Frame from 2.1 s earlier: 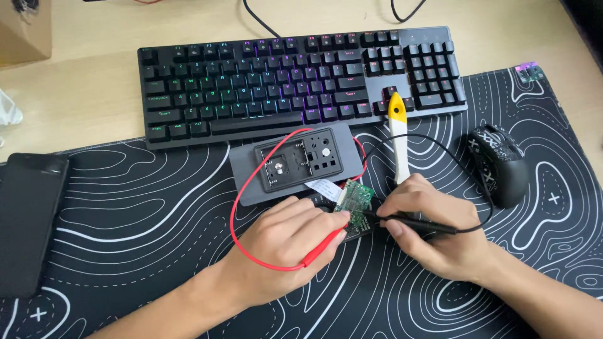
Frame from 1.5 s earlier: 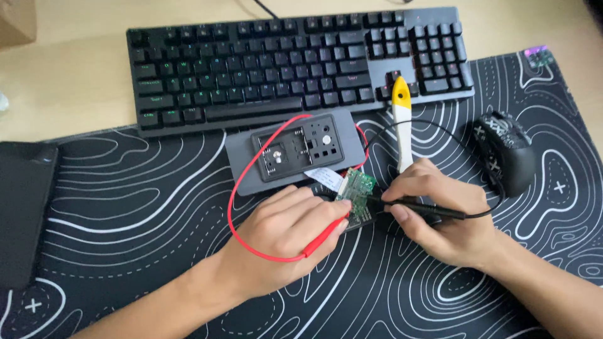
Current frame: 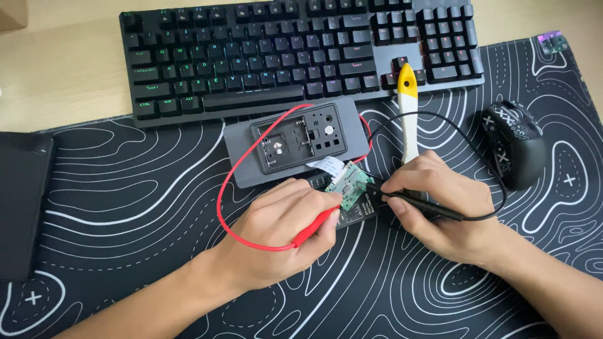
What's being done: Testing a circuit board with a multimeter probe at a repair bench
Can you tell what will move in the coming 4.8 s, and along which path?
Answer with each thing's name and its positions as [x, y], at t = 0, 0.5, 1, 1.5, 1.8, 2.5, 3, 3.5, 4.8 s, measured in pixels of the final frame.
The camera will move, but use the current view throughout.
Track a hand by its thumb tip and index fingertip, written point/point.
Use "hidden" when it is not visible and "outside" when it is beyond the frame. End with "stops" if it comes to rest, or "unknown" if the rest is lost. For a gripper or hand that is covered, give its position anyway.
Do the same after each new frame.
black multimeter probe: [420, 203] [417, 205] [415, 201] [417, 199] [417, 199] [416, 205] [441, 213] [422, 166] [422, 193]
left hand: [336, 212]/[336, 207] [337, 205]/[343, 194] [340, 210]/[344, 202] [341, 210]/[338, 208] [340, 209]/[337, 209] [342, 210]/[343, 202] stops
right hand: [393, 201]/[388, 190] [391, 205]/[385, 192] [389, 199]/[382, 186] [387, 198]/[382, 186] [387, 197]/[383, 186] [386, 200]/[382, 191] [421, 215]/[406, 201] [394, 165]/[428, 161] [410, 201]/[389, 182]

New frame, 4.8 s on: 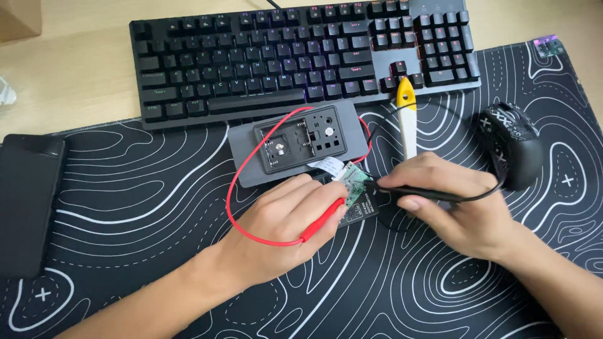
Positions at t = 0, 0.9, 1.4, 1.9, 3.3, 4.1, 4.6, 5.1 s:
red multimeter probe: [323, 218] [322, 232] [323, 231] [323, 230] [322, 225] [319, 225] [321, 226] [320, 221]
black multimeter probe: [419, 192] [407, 180] [400, 189] [405, 179] stops
right hand: [407, 200]/[387, 182] [392, 188]/[378, 173] [389, 196]/[373, 181] [395, 186]/[381, 174] [401, 186]/[388, 177] [400, 184]/[389, 177] [402, 181]/[390, 174] [391, 185]/[386, 175]

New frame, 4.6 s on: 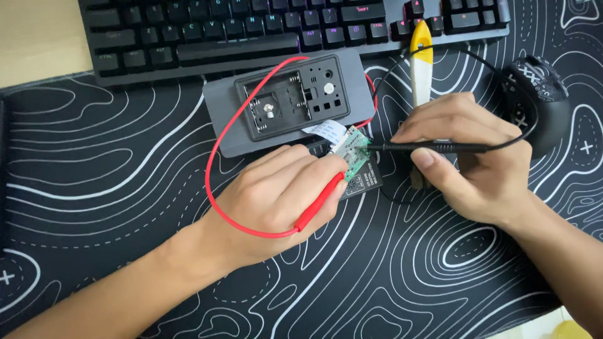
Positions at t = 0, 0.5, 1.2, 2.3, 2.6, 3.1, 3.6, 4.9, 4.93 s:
red multimeter probe: [319, 202] [319, 196] [322, 192] [314, 193] [315, 194] [324, 199] [318, 207] [307, 218] [304, 221]
black multimeter probe: [429, 147] [423, 146] [428, 145] [429, 153] [414, 173] [390, 174] [388, 167] [420, 144] [426, 140]
small green circuit board with ribbon cable: [351, 152] [352, 151] [353, 146] [352, 149] [349, 159] [338, 150] [338, 154] [342, 149] [340, 148]
left hand: [340, 178]/[335, 178] [341, 178]/[338, 176] [343, 177]/[340, 175] [339, 176]/[341, 168] [331, 187]/[332, 180] [330, 184]/[320, 189] [320, 190]/[325, 186] [332, 180]/[333, 163] [331, 178]/[332, 164]
right hand: [416, 148]/[400, 140] [401, 153]/[396, 141] [404, 156]/[393, 142] [401, 163]/[389, 146] [390, 176]/[383, 153] [366, 184]/[362, 161] [365, 168]/[356, 156] [383, 145]/[375, 143] [384, 145]/[376, 143]

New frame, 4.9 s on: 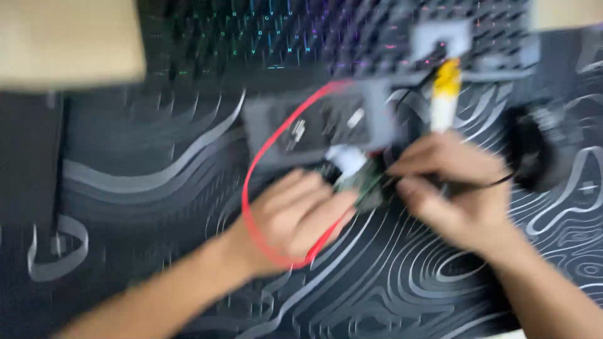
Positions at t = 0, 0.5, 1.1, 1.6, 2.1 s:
red multimeter probe: [322, 241] [322, 240] [318, 242] [322, 227] [325, 225]
black multimeter probe: [438, 181] [425, 198] [422, 187] [361, 191] [349, 188]
small green circuit board with ribbon cable: [361, 181] [360, 180] [363, 181] [372, 184] [379, 189]
right hand: [400, 181]/[392, 175] [394, 198]/[388, 182] [382, 189]/[384, 179] [455, 311]/[495, 250] [461, 336]/outside

